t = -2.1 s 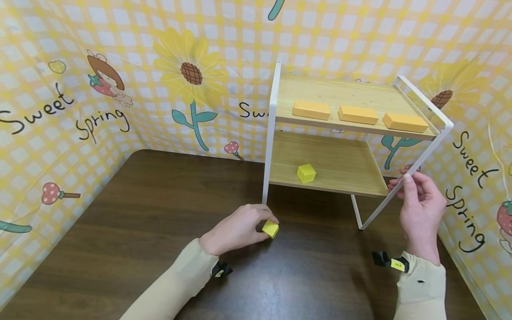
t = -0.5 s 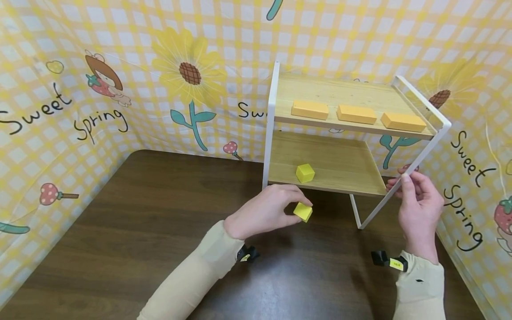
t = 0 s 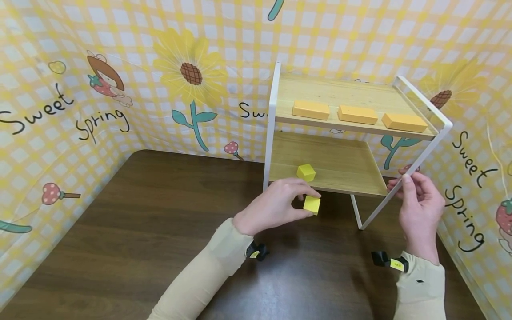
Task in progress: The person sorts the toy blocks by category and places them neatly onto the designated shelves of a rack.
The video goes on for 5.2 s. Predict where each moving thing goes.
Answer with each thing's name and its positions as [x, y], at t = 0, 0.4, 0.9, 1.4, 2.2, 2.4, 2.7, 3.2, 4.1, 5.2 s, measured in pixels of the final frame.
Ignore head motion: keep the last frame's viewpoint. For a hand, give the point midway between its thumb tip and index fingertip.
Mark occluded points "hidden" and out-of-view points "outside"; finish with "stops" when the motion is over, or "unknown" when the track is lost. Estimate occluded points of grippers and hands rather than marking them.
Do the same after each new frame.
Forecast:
yellow cube block: [312, 204] [318, 197] [328, 187] [332, 177] stops
left hand: [306, 205] [313, 199] [323, 188] [327, 178] [324, 173] [324, 172] [325, 171] [328, 178] [299, 196] [235, 210]

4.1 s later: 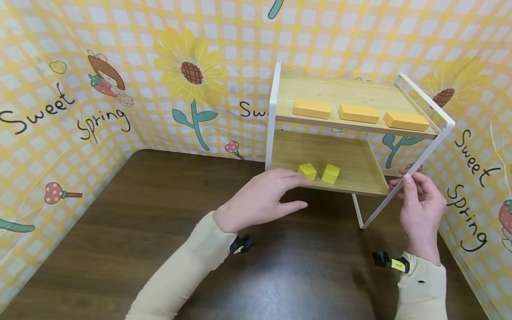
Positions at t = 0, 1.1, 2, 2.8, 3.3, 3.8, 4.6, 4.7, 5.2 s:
yellow cube block: [222, 235] [222, 235] [224, 237] [224, 238] [231, 237] [245, 236] [269, 230] [272, 229] [283, 224]
left hand: [300, 195] [236, 209] [225, 237] [219, 238] [227, 238] [239, 236] [263, 231] [265, 230] [276, 225]

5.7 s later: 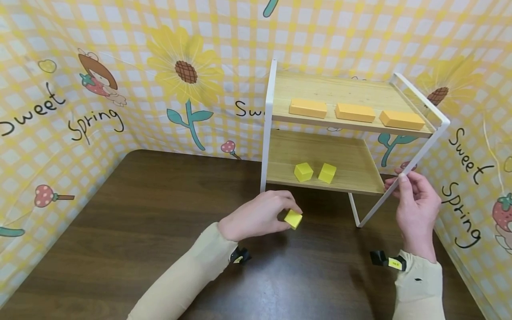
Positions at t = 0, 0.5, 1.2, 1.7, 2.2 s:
yellow cube block: [293, 219] [310, 213] [331, 200] [341, 192] [355, 181]
left hand: [286, 220] [302, 214] [323, 199] [333, 192] [347, 181]

